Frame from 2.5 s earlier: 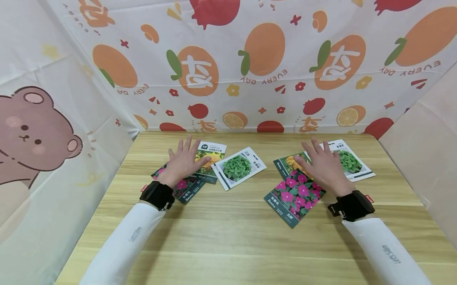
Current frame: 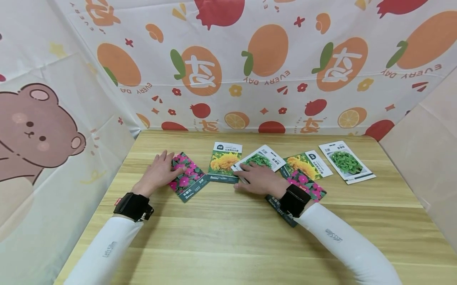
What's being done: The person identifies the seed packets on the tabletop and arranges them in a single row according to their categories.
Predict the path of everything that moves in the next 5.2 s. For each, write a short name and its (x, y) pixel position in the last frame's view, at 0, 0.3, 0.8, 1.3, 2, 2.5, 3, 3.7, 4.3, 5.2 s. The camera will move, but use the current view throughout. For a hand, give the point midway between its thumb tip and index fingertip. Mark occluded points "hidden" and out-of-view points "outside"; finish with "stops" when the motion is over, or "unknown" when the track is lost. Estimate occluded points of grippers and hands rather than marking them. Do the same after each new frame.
pink flower seed packet: (186, 177) (186, 176) (186, 179) (190, 174) (209, 175) (205, 172) (192, 174) (178, 177) (172, 180) (172, 177)
green herb seed packet: (259, 162) (267, 162) stops
left hand: (173, 162) (167, 169) (167, 165) (174, 150) (196, 149) (185, 164) (170, 165) (158, 171) (154, 173) (214, 170)

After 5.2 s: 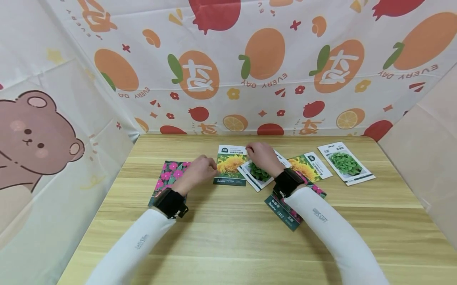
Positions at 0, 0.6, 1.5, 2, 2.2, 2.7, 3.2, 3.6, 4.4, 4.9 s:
sunflower seed packet: (231, 165) (231, 165) (231, 162) (232, 155) (233, 152) (230, 151) (228, 154) (236, 155) (247, 162) (243, 158)
left hand: (213, 173) (218, 179) (218, 176) (213, 155) (212, 153) (209, 153) (207, 156) (215, 157) (218, 159) (213, 161)
right hand: (244, 150) (239, 152) (236, 144) (240, 137) (242, 135) (241, 133) (245, 136) (272, 150) (300, 179) (303, 185)

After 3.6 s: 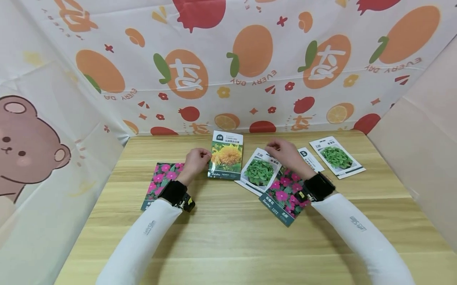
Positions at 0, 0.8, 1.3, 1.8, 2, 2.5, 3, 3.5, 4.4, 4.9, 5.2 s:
sunflower seed packet: (226, 155) (234, 162) (228, 160) stops
pink flower seed packet: (288, 196) (288, 196) (290, 196) (292, 192) (291, 191) (285, 185) (263, 181) (255, 182) (237, 175) (231, 178) (216, 181)
left hand: (207, 157) (210, 159) (205, 161) (202, 160) (202, 161) (209, 161) (241, 169) (240, 170) (218, 167) (210, 171) (192, 167)
right hand: (264, 148) (293, 175) (295, 181) (298, 167) (298, 164) (291, 158) (268, 151) (257, 152) (259, 157) (249, 159) (236, 162)

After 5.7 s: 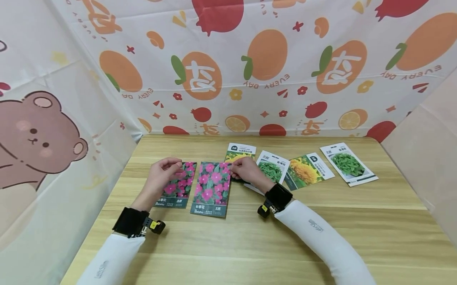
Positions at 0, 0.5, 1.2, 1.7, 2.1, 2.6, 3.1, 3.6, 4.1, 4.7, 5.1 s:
sunflower seed packet: (239, 158) (239, 158) (238, 160) (245, 162) (259, 165) (264, 167) stops
green herb seed packet: (270, 172) (270, 172) (270, 171) (271, 172) (286, 174) (292, 176) stops
left hand: (175, 163) (192, 184) (196, 190) (196, 189) (196, 189) (198, 187) (197, 187) (198, 184) (219, 171) (228, 170) (229, 168)
right hand: (227, 170) (222, 171) (234, 166) (244, 176) (259, 178) (266, 181) (267, 182) (269, 172) (267, 157) (264, 158) (266, 150)

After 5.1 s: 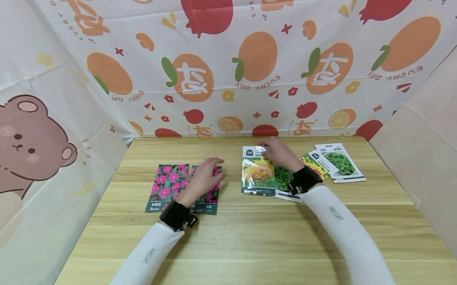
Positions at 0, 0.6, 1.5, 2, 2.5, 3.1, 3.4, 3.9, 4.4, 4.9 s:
sunflower seed packet: (258, 170) (254, 170) (242, 170) (241, 173) (238, 185) (237, 189) stops
left hand: (222, 169) (234, 165) (223, 168) (223, 170) (213, 167) (222, 181) (226, 191) (227, 191) (228, 190) (228, 175)
right hand: (259, 150) (260, 146) (257, 159) (257, 168) (252, 177) (252, 185) (253, 187) (253, 187) (264, 177) (298, 163)

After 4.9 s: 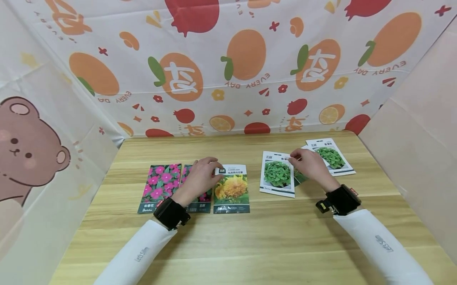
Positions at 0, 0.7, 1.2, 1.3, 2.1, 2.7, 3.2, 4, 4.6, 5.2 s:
sunflower seed packet: (303, 168) (303, 164) (306, 166) (306, 166) (308, 159) (314, 149) (304, 143) (265, 158) (260, 160) (242, 156)
left hand: (220, 175) (217, 173) (216, 176) (216, 176) (213, 173) (212, 173) (218, 170) (241, 155) (241, 159) (223, 158)
right hand: (290, 160) (307, 159) (313, 167) (313, 167) (324, 148) (333, 132) (323, 124) (276, 136) (269, 136) (273, 168)

